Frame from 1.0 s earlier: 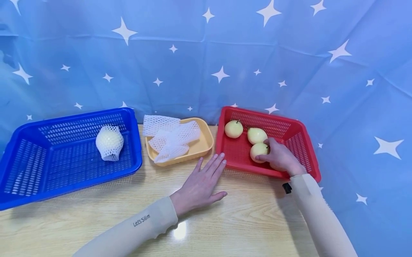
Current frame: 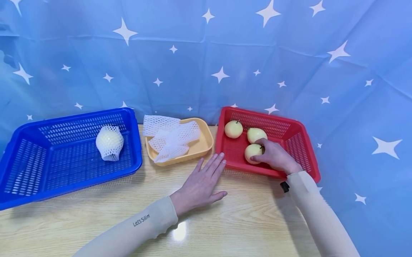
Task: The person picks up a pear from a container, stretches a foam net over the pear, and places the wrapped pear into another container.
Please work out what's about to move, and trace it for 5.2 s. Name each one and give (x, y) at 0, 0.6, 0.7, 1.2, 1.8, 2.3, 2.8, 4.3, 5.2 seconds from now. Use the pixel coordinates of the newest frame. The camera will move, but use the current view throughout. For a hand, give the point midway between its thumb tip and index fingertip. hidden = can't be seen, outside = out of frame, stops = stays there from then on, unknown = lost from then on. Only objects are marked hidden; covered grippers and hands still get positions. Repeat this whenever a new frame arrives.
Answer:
pale yellow pear: (254, 154) (253, 152) (255, 150) (252, 147) (227, 157) (204, 176) (193, 183) (188, 184) (188, 184)
white foam net: (182, 133) (182, 133) (182, 133) (182, 133) (182, 133) (182, 133) (182, 133) (181, 134) (187, 125)
right hand: (258, 151) (256, 150) (257, 149) (256, 145) (231, 155) (207, 175) (196, 182) (205, 176) (218, 154)

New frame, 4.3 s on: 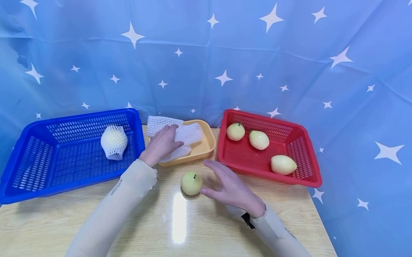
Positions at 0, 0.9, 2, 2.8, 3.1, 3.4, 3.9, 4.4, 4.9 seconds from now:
white foam net: (184, 135) (190, 126) (190, 148) (194, 157) (197, 167) (203, 174) (200, 171) (197, 171) (191, 178)
left hand: (185, 134) (181, 131) (183, 155) (182, 149) (193, 145) (198, 157) (195, 157) (188, 153) (188, 164)
right hand: (207, 177) (220, 155) (210, 134) (207, 146) (208, 151) (209, 151) (216, 145) (206, 153) (203, 164)

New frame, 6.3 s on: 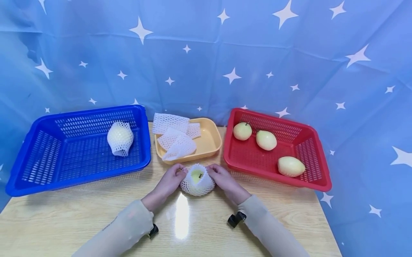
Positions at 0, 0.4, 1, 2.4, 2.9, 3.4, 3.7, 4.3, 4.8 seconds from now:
pale yellow pear: (198, 181) (197, 181) (197, 183) (198, 183) (194, 170) (191, 160) (191, 158) (197, 162) (202, 156)
white foam net: (198, 181) (197, 180) (197, 181) (197, 181) (195, 169) (192, 159) (192, 158) (197, 162) (204, 157)
left hand: (192, 171) (189, 175) (189, 176) (203, 183) (196, 165) (193, 156) (193, 155) (200, 156) (202, 163)
right hand: (210, 171) (214, 173) (214, 175) (203, 184) (210, 170) (210, 169) (209, 172) (214, 154) (212, 151)

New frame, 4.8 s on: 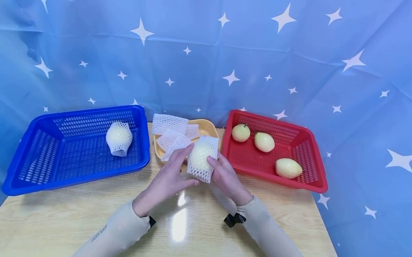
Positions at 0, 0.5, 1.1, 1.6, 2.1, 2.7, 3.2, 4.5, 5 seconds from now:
pale yellow pear: (203, 156) (205, 154) (206, 152) (195, 159) (182, 155) (145, 146) (110, 128) hidden hidden
white foam net: (203, 158) (204, 156) (206, 155) (196, 160) (182, 157) (145, 147) (110, 128) hidden hidden
left hand: (201, 163) (197, 164) (193, 158) (185, 143) (187, 149) (147, 138) (112, 120) unknown
right hand: (211, 152) (212, 148) (214, 147) (206, 152) (203, 153) (183, 164) (150, 176) (147, 176) (146, 176)

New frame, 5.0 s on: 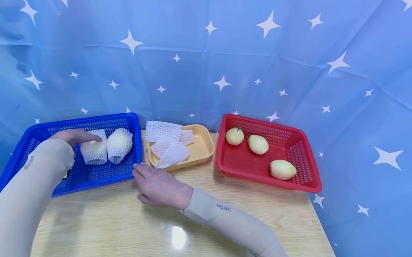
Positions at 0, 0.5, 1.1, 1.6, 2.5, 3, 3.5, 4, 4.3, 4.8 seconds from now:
pale yellow pear: (283, 169) (283, 169) (283, 169) (283, 169) (282, 169) (280, 168) (279, 164) (275, 162) (269, 162) (234, 169)
right hand: (140, 183) (142, 179) (193, 161) (240, 156) (286, 156) (280, 168) (280, 166) (277, 163) (270, 162) (238, 169)

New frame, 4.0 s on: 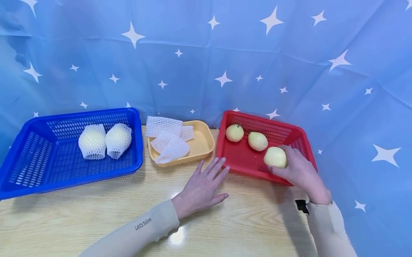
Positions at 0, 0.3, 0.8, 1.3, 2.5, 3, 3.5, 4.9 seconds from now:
pale yellow pear: (276, 158) (270, 158) (236, 165) (205, 176) (185, 181) stops
left hand: (234, 182) (232, 182) (209, 175) (191, 167) (182, 167) (185, 177) (185, 179) (167, 148)
right hand: (278, 159) (271, 158) (239, 165) (208, 178) (185, 182) (193, 180) (195, 180) (205, 168)

